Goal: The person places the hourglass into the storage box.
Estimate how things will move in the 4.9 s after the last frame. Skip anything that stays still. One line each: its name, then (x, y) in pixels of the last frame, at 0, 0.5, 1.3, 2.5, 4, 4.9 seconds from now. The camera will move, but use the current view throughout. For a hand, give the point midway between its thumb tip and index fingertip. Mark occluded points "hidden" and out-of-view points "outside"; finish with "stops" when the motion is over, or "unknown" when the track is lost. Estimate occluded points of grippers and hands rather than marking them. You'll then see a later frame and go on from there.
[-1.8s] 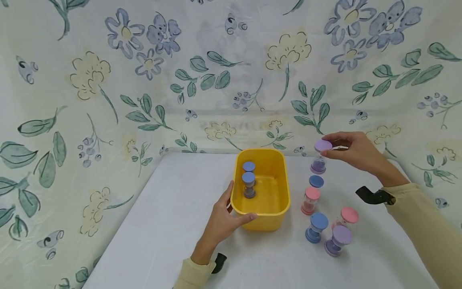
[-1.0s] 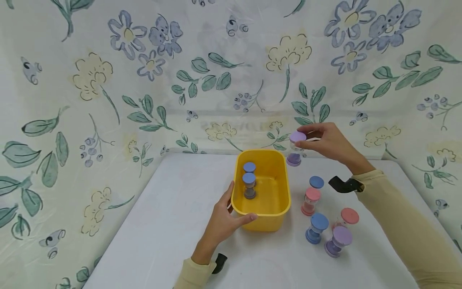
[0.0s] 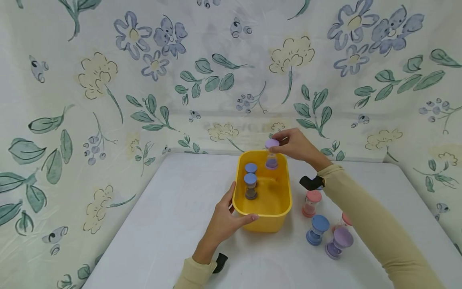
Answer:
purple hourglass: (272, 154) (268, 159) (265, 166) (265, 176) stops
right hand: (257, 144) (253, 150) (250, 161) (252, 171) (261, 151) (316, 164)

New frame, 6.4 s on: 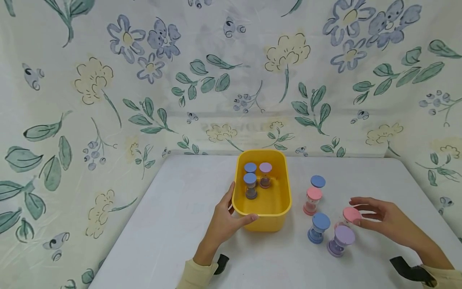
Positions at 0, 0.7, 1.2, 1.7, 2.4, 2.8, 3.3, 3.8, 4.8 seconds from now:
pink hourglass: (348, 220) (349, 219) (349, 222) (352, 220) (358, 201) (353, 188) (338, 178) (322, 174) (290, 167)
right hand: (337, 208) (335, 213) (336, 213) (340, 210) (346, 190) (341, 177) (329, 167) (312, 159) (278, 155)

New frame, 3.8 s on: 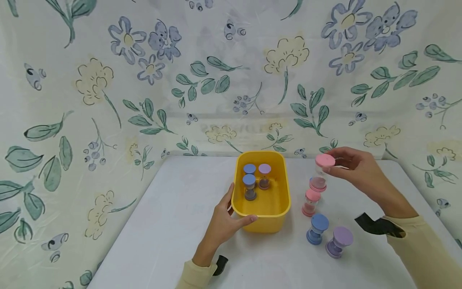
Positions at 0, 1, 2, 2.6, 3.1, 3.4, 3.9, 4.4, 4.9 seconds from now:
pink hourglass: (321, 173) (290, 167) (276, 168) (272, 171) (267, 173) (267, 175) (266, 178) (266, 182) (265, 185)
right hand: (311, 160) (277, 156) (262, 158) (257, 162) (254, 165) (253, 166) (253, 172) (253, 176) (250, 180)

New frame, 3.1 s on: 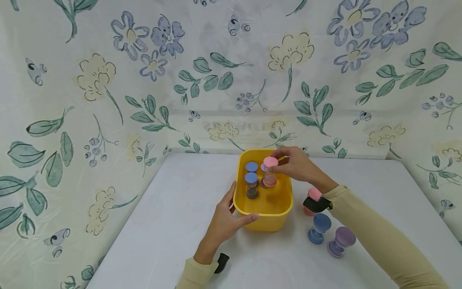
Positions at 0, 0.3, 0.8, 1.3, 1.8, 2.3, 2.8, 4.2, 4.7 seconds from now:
pink hourglass: (270, 172) (269, 173) (268, 177) (268, 180) (267, 183) stops
right hand: (256, 164) (255, 165) (255, 171) (255, 175) (252, 179) (252, 181) (252, 183) (257, 171) (278, 164)

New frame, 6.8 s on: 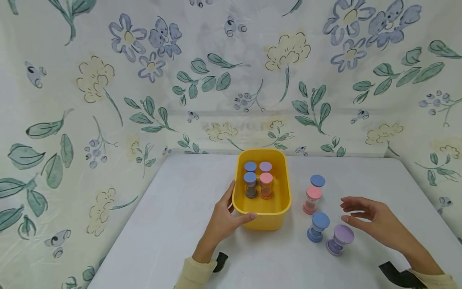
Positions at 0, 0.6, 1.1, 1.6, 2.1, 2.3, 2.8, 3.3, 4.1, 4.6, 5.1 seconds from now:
purple hourglass: (339, 240) (339, 240) (339, 240) (340, 240) (347, 225) (348, 217) (334, 192) (303, 175) (266, 178) (258, 185) (253, 191)
right hand: (327, 207) (325, 216) (323, 225) (324, 230) (334, 215) (335, 206) (322, 181) (290, 163) (254, 166) (244, 175) (239, 183)

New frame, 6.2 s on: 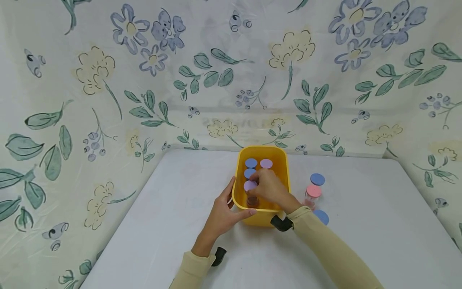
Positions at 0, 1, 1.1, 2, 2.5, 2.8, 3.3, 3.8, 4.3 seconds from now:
right hand: (235, 187) (245, 181) (251, 177) (301, 180) (304, 189) (302, 192) (300, 191) (299, 191) (302, 181)

